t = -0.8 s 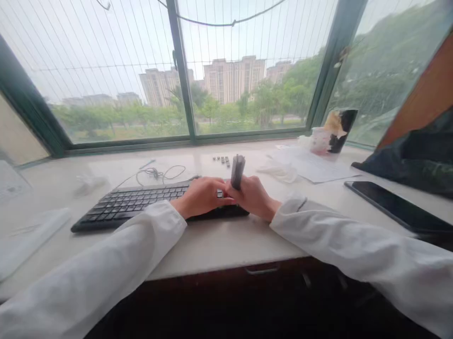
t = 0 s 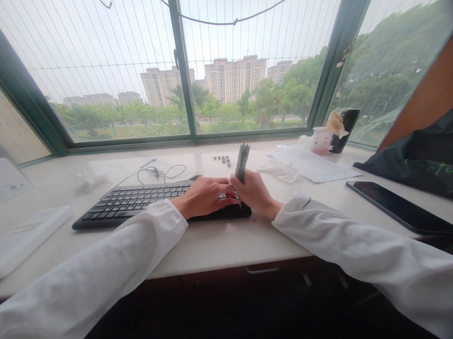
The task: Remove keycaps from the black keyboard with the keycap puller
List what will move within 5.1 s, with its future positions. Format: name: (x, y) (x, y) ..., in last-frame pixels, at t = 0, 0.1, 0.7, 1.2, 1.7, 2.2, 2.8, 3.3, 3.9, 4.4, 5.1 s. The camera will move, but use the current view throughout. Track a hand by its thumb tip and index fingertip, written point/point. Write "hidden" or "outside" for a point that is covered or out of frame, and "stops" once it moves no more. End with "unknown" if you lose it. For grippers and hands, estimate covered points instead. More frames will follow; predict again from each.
dark gray keycap puller: (241, 166) (241, 166) (240, 177) (242, 180) (242, 169) (238, 169) (241, 178) (248, 183) (264, 150) (255, 164) (260, 172)
left hand: (237, 203)/(234, 197) (237, 202)/(233, 197) (233, 200)/(230, 201) (234, 203)/(228, 202) (234, 204)/(233, 201) (235, 202)/(235, 199) (237, 205)/(230, 201) (237, 204)/(231, 203) (239, 200)/(237, 195) (244, 201)/(243, 199) (228, 181)/(227, 177)
right hand: (234, 177)/(241, 186) (234, 177)/(241, 186) (229, 189)/(235, 193) (229, 189)/(234, 194) (230, 183)/(237, 190) (229, 184)/(233, 190) (229, 188)/(233, 191) (231, 187)/(239, 194) (243, 158)/(245, 169) (238, 164)/(245, 173) (234, 179)/(246, 167)

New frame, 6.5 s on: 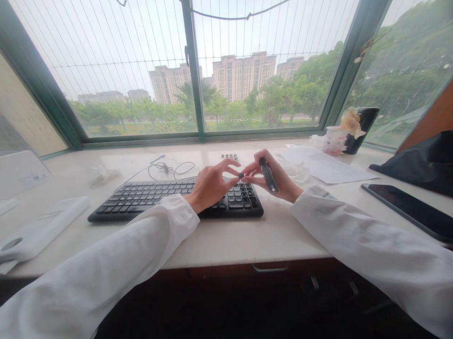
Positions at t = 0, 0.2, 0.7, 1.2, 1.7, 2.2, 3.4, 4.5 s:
dark gray keycap puller: (268, 175) (267, 176) (256, 162) (238, 153) (238, 154) (237, 154) (280, 151) (272, 169)
small black keycap: (241, 175) (239, 176) (240, 166) (230, 160) hidden hidden (232, 160) (232, 160)
left hand: (241, 178)/(239, 166) (241, 178)/(239, 167) (222, 175)/(219, 169) (215, 170)/(211, 171) (216, 169)/(213, 170) (217, 170)/(214, 170) (246, 199)/(240, 193) (249, 206)/(246, 204)
right hand: (246, 183)/(259, 166) (245, 182)/(259, 168) (241, 168)/(253, 158) (232, 162)/(235, 152) (233, 162)/(234, 153) (234, 162)/(234, 153) (256, 154)/(254, 162) (259, 196)/(253, 192)

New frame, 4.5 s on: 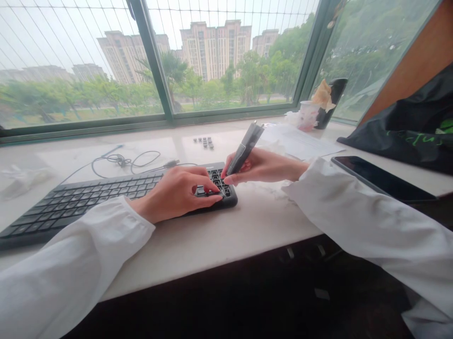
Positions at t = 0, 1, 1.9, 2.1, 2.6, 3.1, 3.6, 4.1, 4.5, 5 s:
dark gray keycap puller: (243, 151) (230, 151) (231, 155) (231, 155) (238, 146) (231, 151) (229, 155) (226, 152) (217, 159) (217, 165)
right hand: (229, 185)/(224, 181) (222, 184)/(220, 185) (220, 184)/(224, 191) (218, 182)/(221, 186) (226, 173)/(227, 179) (218, 178)/(225, 186) (218, 183)/(222, 191) (211, 176)/(222, 192) (208, 177)/(212, 181) (205, 180)/(211, 183)

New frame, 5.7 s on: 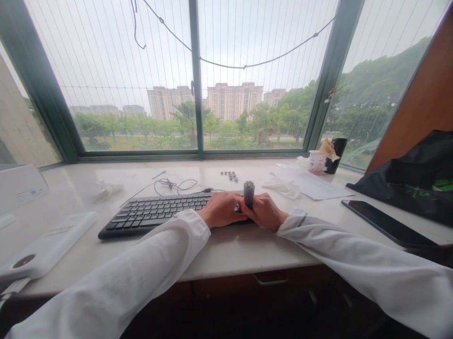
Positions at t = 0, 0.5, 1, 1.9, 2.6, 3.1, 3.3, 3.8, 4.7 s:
dark gray keycap puller: (248, 196) (249, 190) (249, 199) (264, 198) stops
left hand: (247, 215)/(243, 211) (247, 209)/(241, 209) (247, 210)/(239, 208) (240, 199)/(234, 198) stops
right hand: (240, 203)/(244, 206) (241, 199)/(243, 203) (239, 204)/(244, 204) (246, 197)/(254, 188) stops

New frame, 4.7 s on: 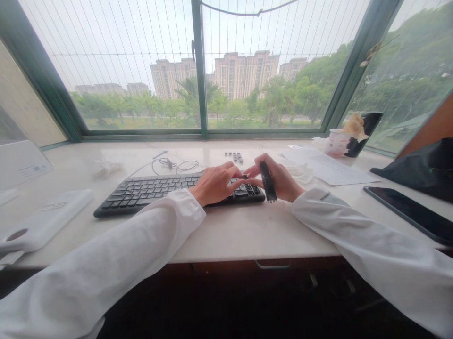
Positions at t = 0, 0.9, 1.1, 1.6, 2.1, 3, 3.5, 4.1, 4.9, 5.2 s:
dark gray keycap puller: (267, 182) (269, 177) (271, 172) (249, 159) (245, 156) (244, 155) (250, 152) (260, 147) (253, 150) (253, 150)
small black keycap: (245, 176) (246, 173) (250, 168) (236, 162) (235, 161) (234, 161) (236, 163) (236, 163) hidden hidden
left hand: (245, 180)/(238, 179) (236, 176)/(230, 177) (231, 174)/(225, 176) (227, 171)/(221, 174) (226, 170)/(220, 174) (226, 171)/(220, 175) (224, 171)/(217, 176) (230, 173)/(224, 177) (234, 181)/(237, 179) (234, 179)/(237, 179)
right hand: (249, 185)/(257, 170) (250, 178)/(262, 166) (251, 172)/(265, 162) (237, 164)/(246, 154) (238, 162)/(240, 153) (237, 161)/(241, 152) unknown

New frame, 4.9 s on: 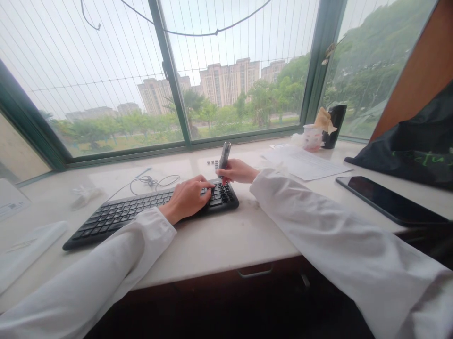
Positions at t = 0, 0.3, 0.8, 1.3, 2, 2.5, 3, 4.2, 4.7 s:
dark gray keycap puller: (224, 158) (225, 158) (225, 158) (224, 159) (222, 159) (217, 159) (215, 161) (219, 160) (212, 163)
right hand: (218, 173)/(225, 182) (218, 172)/(224, 183) (218, 172)/(223, 180) (219, 172)/(224, 181) (217, 174)/(221, 180) (214, 175)/(218, 178) (214, 175)/(218, 181) (214, 173)/(214, 177) (208, 177)/(210, 175)

